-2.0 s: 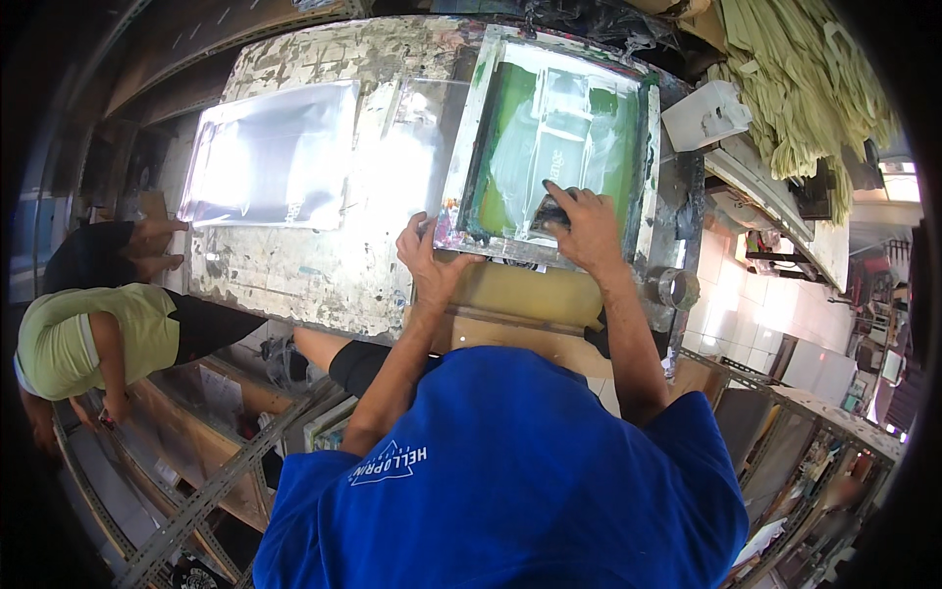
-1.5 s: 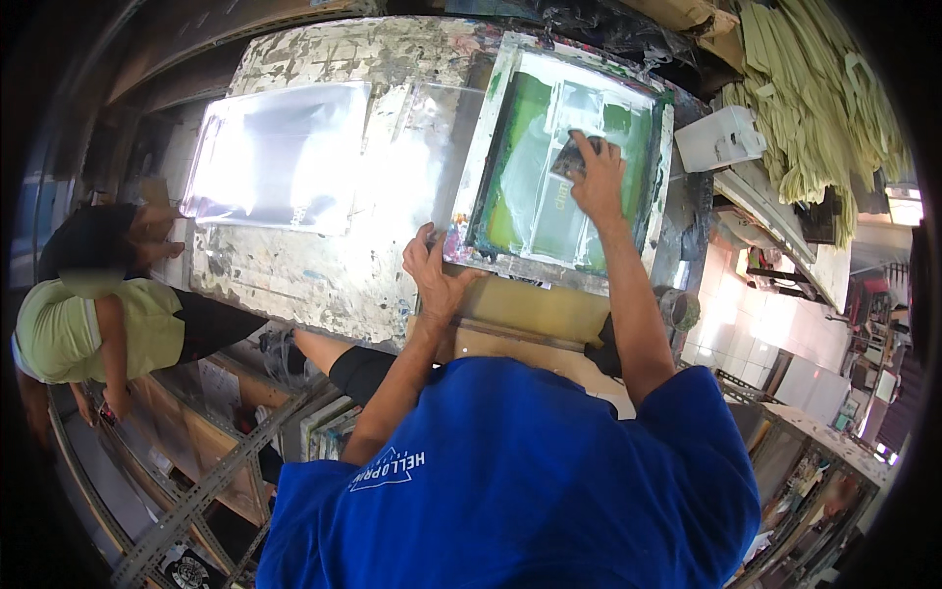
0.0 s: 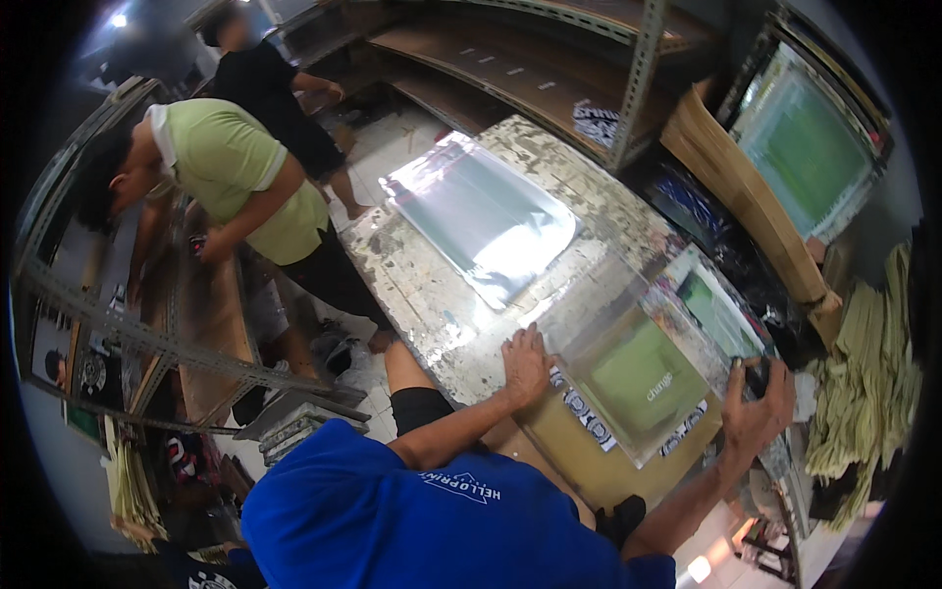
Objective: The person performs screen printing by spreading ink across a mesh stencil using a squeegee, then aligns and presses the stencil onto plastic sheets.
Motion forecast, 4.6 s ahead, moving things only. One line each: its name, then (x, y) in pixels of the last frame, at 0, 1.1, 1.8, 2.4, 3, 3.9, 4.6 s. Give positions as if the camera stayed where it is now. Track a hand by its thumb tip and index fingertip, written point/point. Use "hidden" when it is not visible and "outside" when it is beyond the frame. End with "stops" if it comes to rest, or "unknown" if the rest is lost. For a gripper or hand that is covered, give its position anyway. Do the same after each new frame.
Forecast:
screen printing frame with green mesh: (717, 327) (715, 324) (734, 340) (712, 323) (715, 317) (722, 318) (714, 321)
clear plastic sheet: (621, 365) (629, 357) (624, 363) (628, 358) (619, 334) (452, 235) (463, 233)
left hand: (553, 358)/(540, 334) (570, 337)/(569, 329) (555, 335)/(537, 311) (561, 333)/(549, 297) (542, 265)/(519, 218) (382, 259)/(352, 253) (571, 310)/(546, 264)

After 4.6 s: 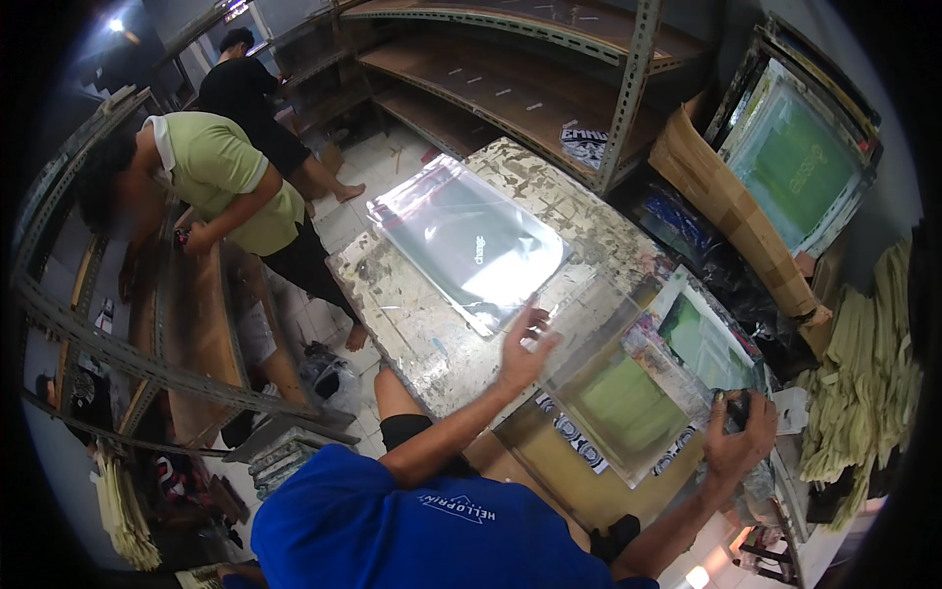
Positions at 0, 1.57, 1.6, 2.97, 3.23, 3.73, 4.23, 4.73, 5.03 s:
screen printing frame with green mesh: (701, 350) (663, 390) (663, 390) (695, 381) (711, 353) (716, 347) stops
small dark squeegee: (736, 409) (622, 440) (623, 437) (692, 434) (740, 388) (750, 378) stops
clear plastic sheet: (611, 386) (611, 386) (611, 386) (611, 386) (611, 386) (628, 384) (622, 380) (584, 348) (493, 281)
left hand: (558, 339)/(533, 293) (550, 422)/(548, 394) (550, 422)/(548, 394) (590, 385)/(588, 351) (537, 372)/(528, 354) (543, 372)/(542, 361) (572, 349)/(573, 345) (491, 279)/(492, 274) (404, 269)/(401, 265)
right hand: (723, 398)/(742, 398) (615, 455)/(634, 418) (616, 454)/(635, 417) (672, 428)/(697, 420) (728, 385)/(751, 375) (734, 376)/(759, 368) stops

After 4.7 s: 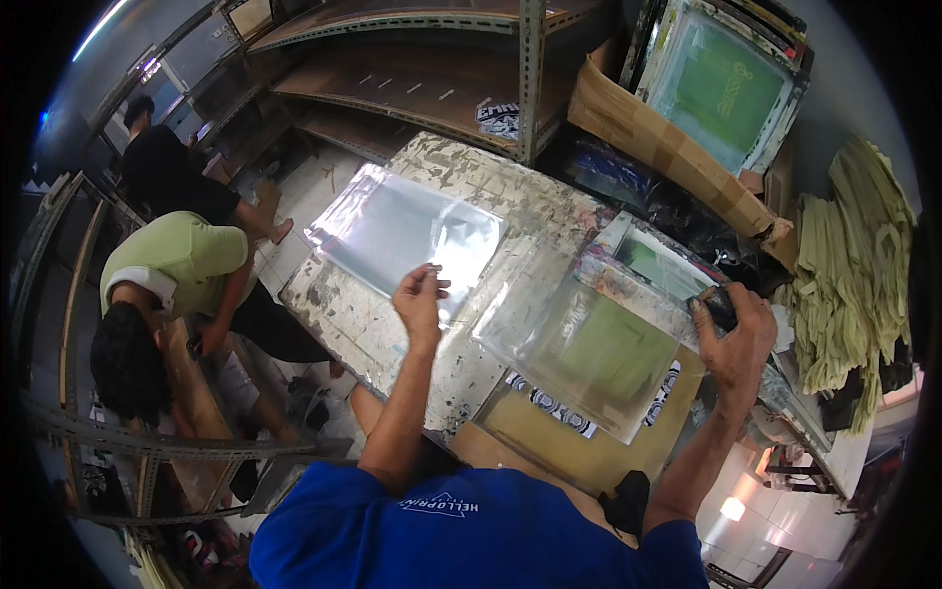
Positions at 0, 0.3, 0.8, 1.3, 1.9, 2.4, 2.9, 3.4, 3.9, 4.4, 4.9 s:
screen printing frame with green mesh: (665, 280) (667, 280) (663, 279) (657, 315) (638, 337) (635, 339) (635, 339) (662, 299) (661, 274) stops
small dark squeegee: (715, 306) (717, 309) (715, 307) (672, 369) (617, 393) (637, 342) (646, 365) (701, 334) (727, 305) stops
clear plastic sheet: (537, 317) (436, 274) (390, 280) (399, 267) (399, 267) (399, 267) (399, 267) (399, 267) (399, 267) (399, 267) hidden
clear plastic sheet: hidden (586, 356) (586, 356) (586, 356) (586, 356) (586, 356) (586, 356) (586, 356) (581, 343) (566, 341) (401, 272)
left hand: (431, 272)/(432, 266) (350, 284)/(347, 281) (319, 313)/(311, 316) (548, 355)/(525, 289) (535, 400)/(528, 363) (532, 403)/(522, 368) (533, 401)/(522, 365) (525, 337)/(511, 311) (499, 354)/(498, 348) (508, 294)/(510, 289) (339, 282)/(338, 278)
right hand: (700, 307)/(722, 295) (698, 309)/(721, 297) (697, 309)/(720, 299) (663, 366)/(681, 348) (613, 393)/(620, 372) (633, 359)/(642, 321) (646, 375)/(654, 352) (698, 344)/(712, 315) (725, 311)/(738, 277) stops

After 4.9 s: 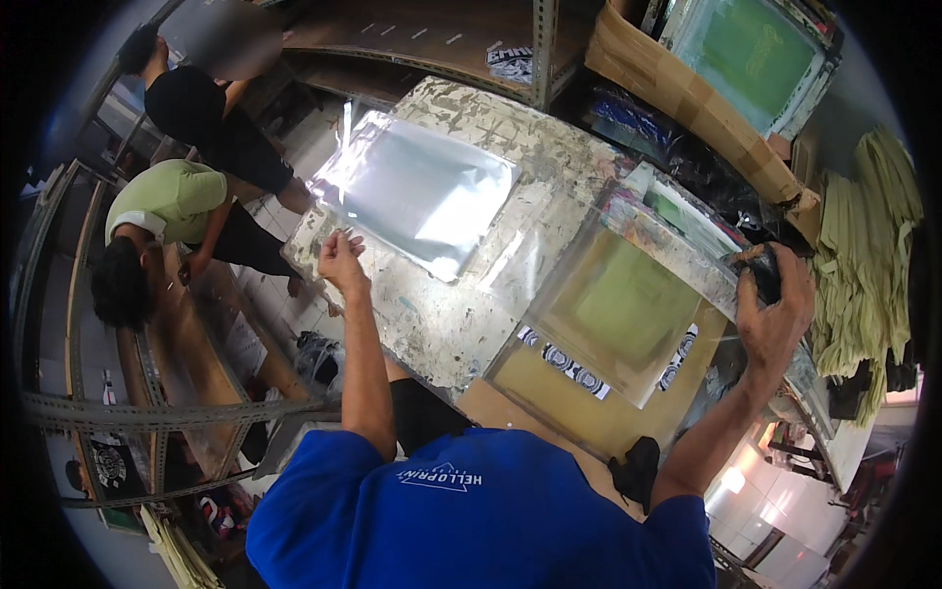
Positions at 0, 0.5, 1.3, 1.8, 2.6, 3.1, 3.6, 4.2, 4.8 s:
screen printing frame with green mesh: (689, 228) (681, 232) (655, 295) (650, 294) (654, 296) (680, 286) (717, 235) (692, 210) (702, 219)
small dark squeegee: (760, 272) (754, 277) (645, 349) (635, 334) (660, 306) (680, 338) (764, 239) (761, 247) (760, 249)
clear plastic sheet: (405, 221) (373, 240) (407, 220) stops
left hand: (341, 234)/(340, 230) (304, 265)/(292, 273) (550, 356)/(544, 313) (543, 358)/(533, 324) (544, 357)/(536, 323) (568, 303)/(554, 264) (514, 316)/(497, 297) (521, 315)/(511, 305) (540, 288)/(535, 280)
right hand: (754, 274)/(773, 243) (749, 277)/(767, 246) (646, 354)/(654, 324) (625, 349)/(639, 312) (659, 314)/(657, 297) (666, 339)/(692, 318) (738, 234)/(756, 221) (743, 246)/(763, 231) (742, 247)/(761, 238)

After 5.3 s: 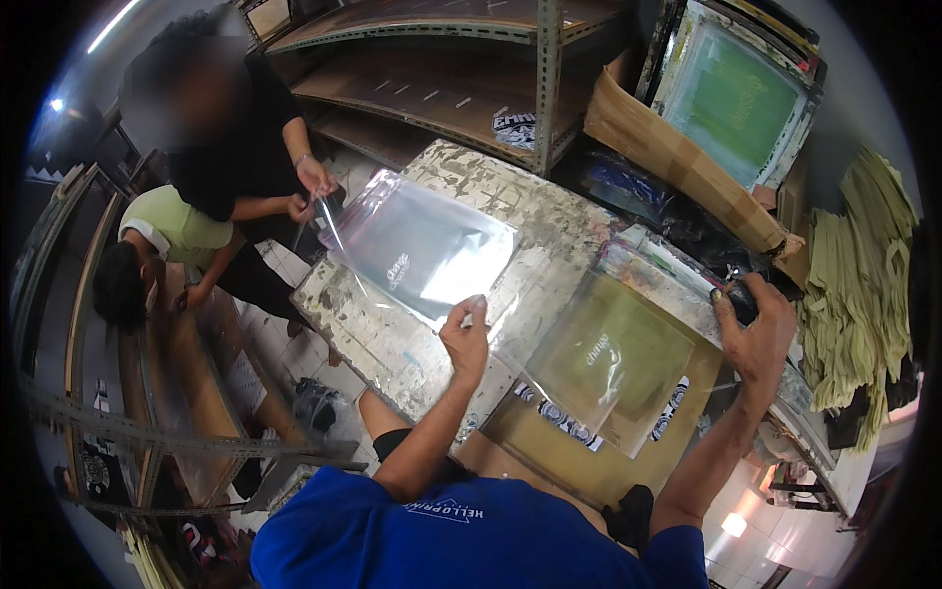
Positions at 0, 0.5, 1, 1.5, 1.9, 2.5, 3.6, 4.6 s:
screen printing frame with green mesh: (680, 280) (677, 281) (677, 276) (668, 279) (663, 291) (666, 329) (645, 352) (694, 317)
small dark squeegee: (739, 299) (740, 297) (740, 300) (735, 303) (731, 324) (679, 371) (651, 350) (732, 327)
clear plastic sheet: (567, 342) (454, 301) (401, 292) stops
left hand: (481, 302)/(479, 296) (369, 279)/(376, 279) (325, 301)/(326, 306) (405, 303)/(378, 293) (571, 336)/(546, 287) (587, 367)/(570, 312) (538, 414)/(530, 379) (524, 338)/(512, 319)
right hand: (722, 301)/(740, 286) (725, 300)/(741, 286) (727, 302)/(741, 286) (720, 304)/(737, 287) (717, 321)/(731, 307) (667, 375)/(685, 358) (645, 366)/(657, 330) (724, 331)/(740, 305)

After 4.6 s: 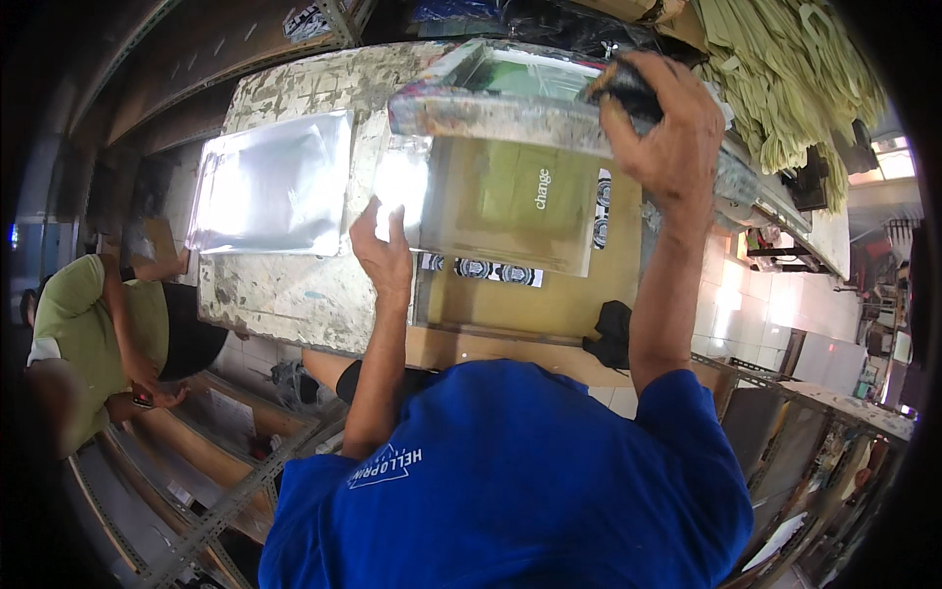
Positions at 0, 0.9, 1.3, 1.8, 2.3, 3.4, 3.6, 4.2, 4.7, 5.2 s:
screen printing frame with green mesh: (567, 96) (546, 72) (541, 71) (535, 69) (533, 66) (528, 60) stops
small dark squeegee: (627, 91) (639, 59) (638, 60) (636, 57) (644, 58) (640, 70) stops
left hand: (399, 212)/(378, 199) (408, 220)/(397, 208) (404, 232)/(367, 220) (402, 229)/(374, 216) (400, 236)/(376, 219) (411, 237)/(393, 227) stops
right hand: (618, 99)/(624, 62) (622, 64)/(637, 28) (623, 62)/(635, 30) (622, 64)/(632, 27) (628, 63)/(633, 27) (634, 75)/(639, 34) stops

